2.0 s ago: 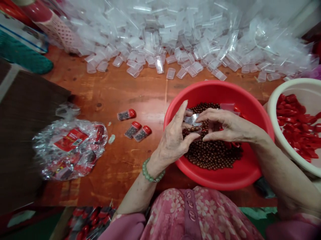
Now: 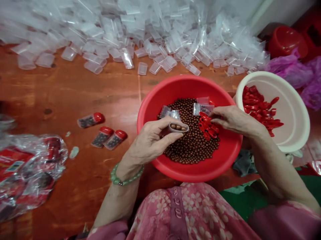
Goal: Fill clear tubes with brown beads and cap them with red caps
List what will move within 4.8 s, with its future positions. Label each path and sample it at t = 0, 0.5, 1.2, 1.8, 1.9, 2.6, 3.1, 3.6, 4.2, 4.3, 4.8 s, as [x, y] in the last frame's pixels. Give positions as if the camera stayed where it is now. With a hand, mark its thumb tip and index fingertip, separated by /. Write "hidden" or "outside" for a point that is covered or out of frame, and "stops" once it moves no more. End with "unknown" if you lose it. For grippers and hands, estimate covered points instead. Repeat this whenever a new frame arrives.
clear plastic tube: [178, 128] [177, 123] [171, 122] [172, 127] [173, 127] [170, 125] [173, 122] [173, 121] [171, 119] [171, 119] [173, 121]
red cap: hidden [202, 118] [188, 138] [182, 133] [183, 135] [182, 132] [186, 103] [165, 112] [164, 111] [164, 111] [167, 114]
left hand: [185, 135]/[188, 131] [184, 129]/[185, 126] [185, 132]/[181, 124] [188, 139]/[176, 133] [186, 137]/[177, 132] [186, 132]/[171, 129] [177, 126]/[176, 120] [176, 129]/[179, 125] [176, 123]/[174, 129] [175, 123]/[173, 129] [177, 125]/[174, 128]
right hand: [211, 120]/[209, 121] [206, 128]/[201, 127] [196, 141]/[193, 141] [181, 136]/[186, 140] [177, 137]/[184, 139] [181, 138]/[171, 126] [182, 113]/[185, 97] [167, 113]/[171, 106] [162, 111]/[174, 111] [164, 112]/[172, 110] [168, 116]/[169, 113]

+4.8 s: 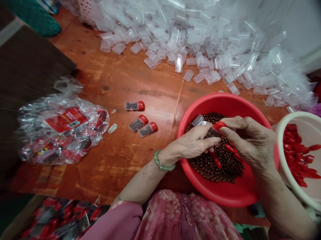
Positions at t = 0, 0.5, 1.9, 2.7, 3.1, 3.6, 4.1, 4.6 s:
clear plastic tube: [213, 133] [214, 135] [207, 144] [180, 152] [152, 145] [114, 136] stops
red cap: [219, 127] [219, 128] hidden hidden [128, 122] [119, 128] stops
clear plastic tube: [229, 128] [229, 128] [229, 128] [229, 128] [227, 125] [215, 127] [203, 128] [203, 142]
left hand: [227, 141]/[219, 142] [230, 139]/[218, 143] [214, 119]/[227, 129] unknown
right hand: [220, 129]/[222, 127] [209, 149]/[217, 126] [203, 144]/[210, 116] [197, 155]/[192, 133] [226, 127]/[232, 126] [216, 125]/[219, 125] [211, 140]/[207, 140] [207, 152]/[197, 141]

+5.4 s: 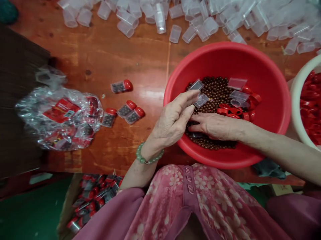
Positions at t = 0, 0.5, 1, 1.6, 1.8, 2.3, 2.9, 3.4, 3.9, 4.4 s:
clear plastic tube: hidden hidden [206, 116] [211, 107] [214, 110] [217, 118] [212, 117] [202, 113] [206, 112] [202, 111]
red cap: [219, 134] [219, 134] [219, 134] [219, 134] [219, 134] [219, 134] [219, 134] [219, 134] [219, 134] [214, 126]
left hand: [196, 109]/[203, 93] [199, 107]/[205, 94] [202, 123]/[209, 93] [216, 115]/[218, 105] [218, 118]/[218, 108] [217, 125]/[219, 114] [215, 122]/[220, 114] [214, 120]/[218, 113] [216, 119]/[218, 109] [212, 116]/[211, 112]

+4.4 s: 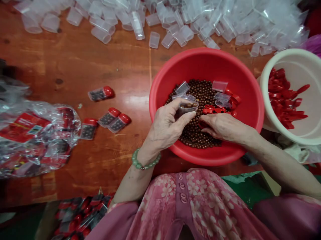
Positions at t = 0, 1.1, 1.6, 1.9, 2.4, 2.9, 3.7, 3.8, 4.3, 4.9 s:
clear plastic tube: [187, 108] [187, 123] [191, 123] [187, 120] [193, 121] [189, 122] [188, 120] [188, 120] [185, 117] [186, 126]
red cap: [203, 124] [215, 127] [210, 132] [211, 130] [226, 112] [198, 110] [195, 110] [195, 111] [184, 106] [184, 110]
left hand: [197, 112]/[196, 108] [213, 132]/[200, 121] [214, 131]/[201, 122] [212, 125]/[199, 119] [209, 125]/[205, 119] [212, 127]/[205, 125] [206, 123]/[200, 129] [206, 124]/[200, 128] [206, 115]/[200, 123] [182, 96]/[203, 122]
right hand: [204, 128]/[204, 126] [224, 123]/[223, 107] [211, 138]/[201, 127] [208, 135]/[203, 129] [221, 116]/[231, 110] [199, 114]/[206, 112] [199, 115]/[204, 112] [199, 117]/[203, 113] [186, 130]/[187, 96] [182, 132]/[180, 101]

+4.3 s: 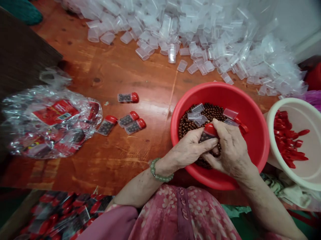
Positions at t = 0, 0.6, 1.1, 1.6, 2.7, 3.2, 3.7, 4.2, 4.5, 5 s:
clear plastic tube: [207, 137] [205, 145] hidden hidden [119, 112] stops
red cap: [211, 129] [210, 132] [187, 147] hidden [121, 119] stops
clear plastic tube: [202, 120] [202, 120] [202, 120] [196, 117] [198, 120] [196, 139] [203, 134] [195, 136] [189, 138] [204, 136]
left hand: [230, 142]/[217, 145] [212, 122]/[220, 145] [193, 144]/[194, 139] unknown
right hand: [201, 148]/[212, 121] [199, 149]/[209, 125] [200, 159]/[196, 145] [197, 121]/[194, 115] [195, 128]/[193, 120] [200, 148]/[190, 145] [204, 138]/[203, 131] [194, 142]/[187, 140] [188, 147]/[184, 136] [201, 149]/[195, 132]

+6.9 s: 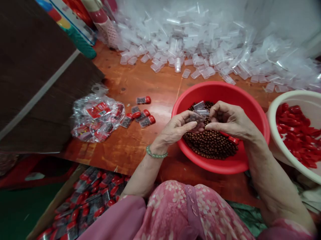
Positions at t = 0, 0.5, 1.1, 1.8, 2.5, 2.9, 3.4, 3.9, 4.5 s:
clear plastic tube: [198, 120] [196, 121] [195, 119] [202, 127] [198, 122] [193, 118] [197, 120] [193, 118] [195, 118]
red cap: hidden [225, 131] [219, 122] [224, 113] [213, 108] [205, 115] [213, 106] [198, 111] [199, 111]
red cap: hidden [220, 123] [214, 116] [214, 142] [214, 142] [214, 142] [214, 142] [214, 142] hidden
left hand: [199, 124]/[202, 119] [205, 127]/[204, 122] [206, 123]/[202, 120] [211, 133]/[205, 130] [208, 125]/[208, 123] [204, 120]/[202, 119] [205, 124]/[205, 121] [206, 123]/[207, 122] [204, 119]/[204, 122]
right hand: [202, 127]/[210, 120] [228, 134]/[228, 135] [220, 126]/[216, 126] [223, 112]/[217, 107] [216, 102]/[214, 95] [208, 121]/[203, 109] [213, 111]/[209, 101] [202, 116]/[192, 102] [202, 115]/[196, 107]

